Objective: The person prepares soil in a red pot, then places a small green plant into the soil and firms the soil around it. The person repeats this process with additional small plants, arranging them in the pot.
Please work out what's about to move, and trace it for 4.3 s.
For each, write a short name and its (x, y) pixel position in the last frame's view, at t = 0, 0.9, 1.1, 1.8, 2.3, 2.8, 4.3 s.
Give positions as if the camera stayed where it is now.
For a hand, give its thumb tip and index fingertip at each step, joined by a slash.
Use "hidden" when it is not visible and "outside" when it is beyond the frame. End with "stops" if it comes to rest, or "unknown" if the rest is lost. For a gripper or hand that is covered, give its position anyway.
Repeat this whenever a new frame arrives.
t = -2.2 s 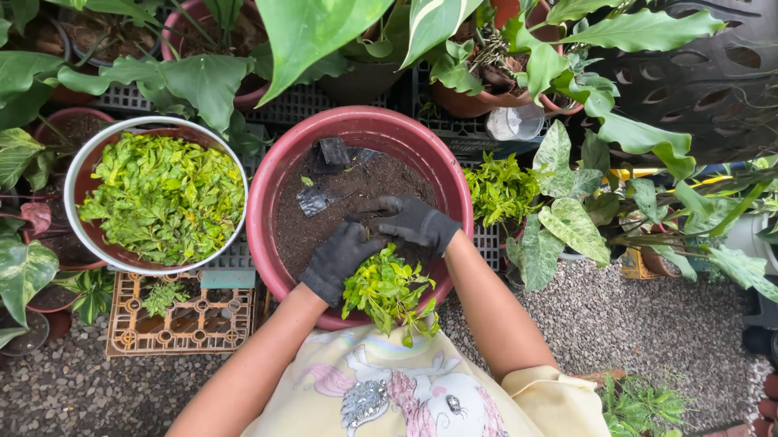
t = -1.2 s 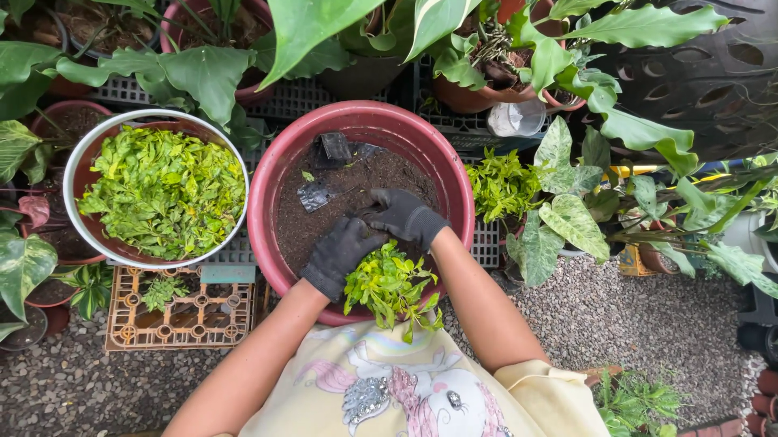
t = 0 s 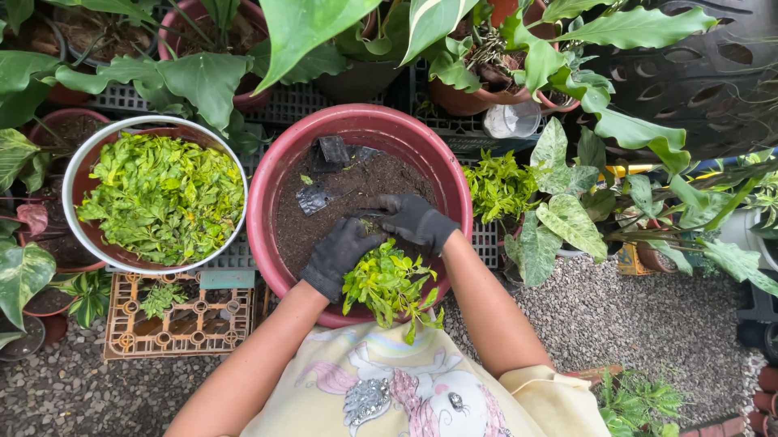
small leafy yellow-green plant: (383, 276) (384, 273) (382, 274) (382, 274) (381, 255) (387, 183) (379, 195)
left hand: (381, 242)/(363, 232) (377, 245)/(370, 234) (379, 241)/(362, 231) (376, 245)/(368, 233) (372, 234)/(358, 227) (360, 204)/(362, 178) (357, 211)/(351, 203)
right hand: (381, 227)/(363, 207) (394, 221)/(386, 198) (400, 230)/(392, 213) (388, 209)/(385, 181) (373, 216)/(364, 203) (371, 228)/(367, 210) (362, 219)/(361, 204)

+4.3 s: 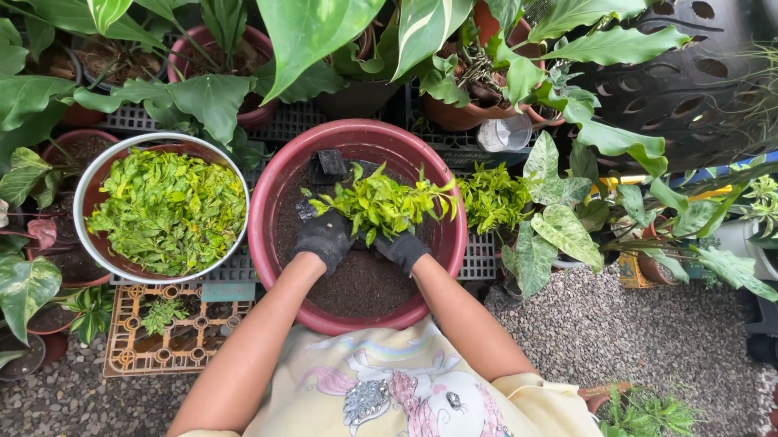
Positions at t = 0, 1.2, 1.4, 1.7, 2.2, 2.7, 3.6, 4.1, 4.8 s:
small leafy yellow-green plant: (377, 209) (379, 207) (378, 205) (381, 202) (372, 188) (370, 172) (366, 174) (366, 179) (378, 200)
left hand: (355, 224)/(350, 217) (356, 216)/(358, 206) (354, 209)/(353, 200) (353, 212)/(357, 207) (373, 214)/(365, 198) (371, 202)/(361, 197) (366, 200)/(359, 189) (366, 208)/(357, 202) (372, 222)/(366, 208)
right hand: (361, 233)/(360, 219) (378, 199)/(364, 199) (382, 207)/(372, 202) (381, 220)/(371, 210) (383, 213)/(369, 205) (354, 302)/(325, 265) (386, 214)/(389, 201) (378, 223)/(370, 215) (371, 230)/(361, 219)

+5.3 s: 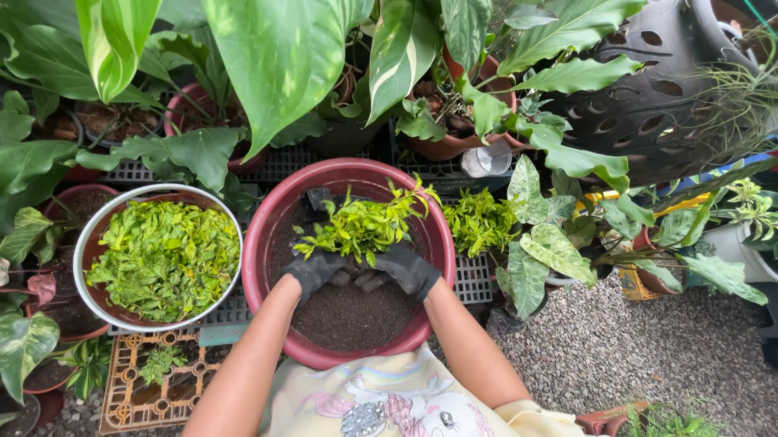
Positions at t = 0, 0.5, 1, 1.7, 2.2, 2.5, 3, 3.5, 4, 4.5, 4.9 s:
left hand: (348, 259)/(348, 244) (349, 246)/(348, 239) (347, 259)/(347, 246) (347, 246)/(342, 240) (340, 252)/(337, 238) (333, 246)/(337, 231) (342, 230)/(344, 226) (348, 242)/(345, 238) (344, 242)/(346, 232) (349, 237)/(348, 224) (346, 241)/(342, 232)
right hand: (366, 259)/(353, 251) (370, 248)/(360, 238) (366, 245)/(363, 238) (371, 246)/(362, 246) (379, 233)/(365, 233) (373, 236)/(364, 226) (373, 231)/(362, 231) (366, 236)/(354, 240) (374, 231)/(356, 236) (372, 233)/(362, 224) (371, 239)/(360, 238)

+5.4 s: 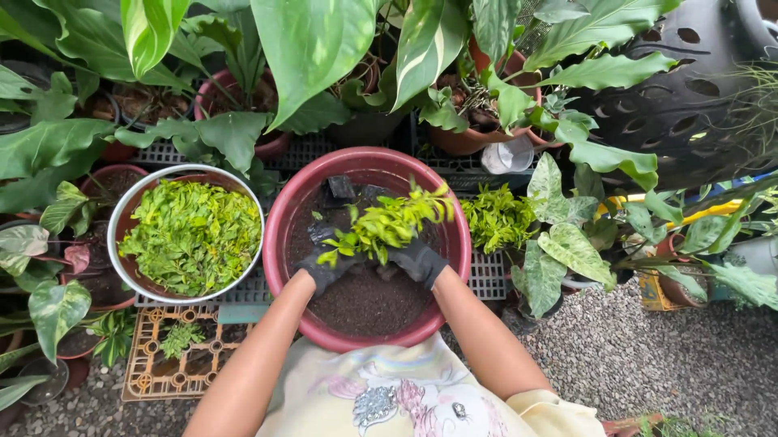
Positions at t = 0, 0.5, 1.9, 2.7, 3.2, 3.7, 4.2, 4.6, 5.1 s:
left hand: (365, 259)/(368, 248) (369, 252)/(368, 230) (369, 240)/(363, 229) (359, 239)/(356, 229) (363, 241)/(365, 232) (370, 225)/(375, 213) (364, 220)/(368, 211) (364, 222)/(368, 216) (372, 230)/(375, 217)
right hand: (375, 249)/(368, 240) (377, 252)/(367, 239) (367, 274)/(382, 243) (391, 250)/(381, 231) (389, 228)/(381, 214) (389, 231)/(381, 220) (367, 268)/(370, 239) (370, 258)/(378, 229) (380, 265)/(376, 243)

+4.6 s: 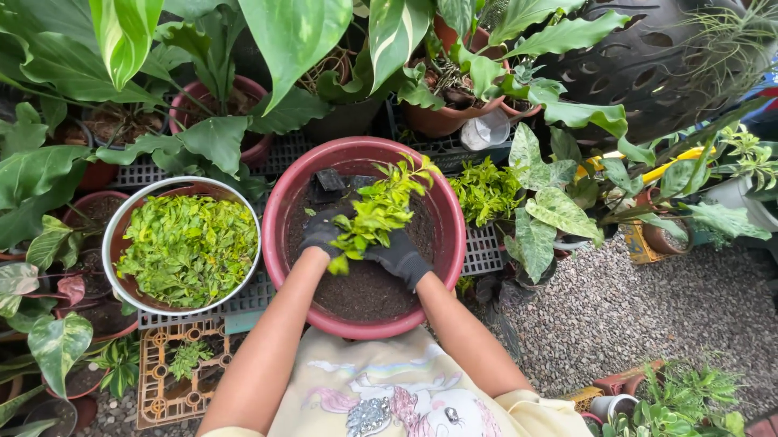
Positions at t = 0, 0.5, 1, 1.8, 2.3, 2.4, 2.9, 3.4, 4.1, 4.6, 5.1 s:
small leafy yellow-green plant: (377, 214) (385, 218) (387, 211) (388, 203) (380, 209) (381, 203) (374, 193) (370, 197) (366, 191) (375, 197) (376, 208)
left hand: (352, 218)/(355, 212) (360, 224)/(362, 212) (359, 217)/(358, 214) (362, 225)/(358, 220) (371, 258)/(364, 241) (371, 247)/(366, 235) (357, 230)/(352, 230) (364, 231)/(353, 222) (374, 218)/(360, 203) (378, 226)/(367, 208) (377, 240)/(362, 216)
right hand: (362, 253)/(367, 223) (373, 259)/(367, 238) (377, 242)/(375, 219) (376, 235)/(373, 220) (375, 246)/(369, 226) (376, 241)/(368, 229) (381, 294)/(377, 269) (392, 263)/(382, 245) (395, 220)/(403, 210) (381, 239)/(372, 231) (384, 249)/(373, 230)

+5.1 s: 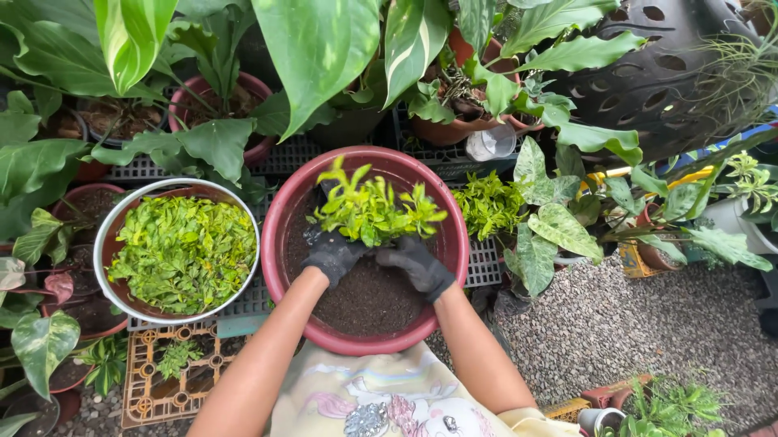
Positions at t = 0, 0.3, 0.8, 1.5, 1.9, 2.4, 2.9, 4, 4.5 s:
small leafy yellow-green plant: (372, 214) (366, 209) (386, 226) (368, 207) (356, 199) (359, 199) (366, 201) (375, 222) (386, 222)
left hand: (372, 246)/(358, 221) (374, 248)/(351, 221) (362, 248)/(364, 223) (372, 237)/(367, 217) (372, 227)/(359, 210) (368, 221)/(362, 210) (372, 226)/(366, 216) (358, 260)/(360, 244) (355, 248)/(359, 236)
right hand: (379, 257)/(369, 237) (373, 266)/(369, 255) (386, 242)/(377, 233) (363, 269)/(379, 231) (372, 311)/(374, 279) (390, 246)/(386, 228) (376, 246)/(373, 224) (388, 240)/(379, 219) (392, 232)/(381, 222)

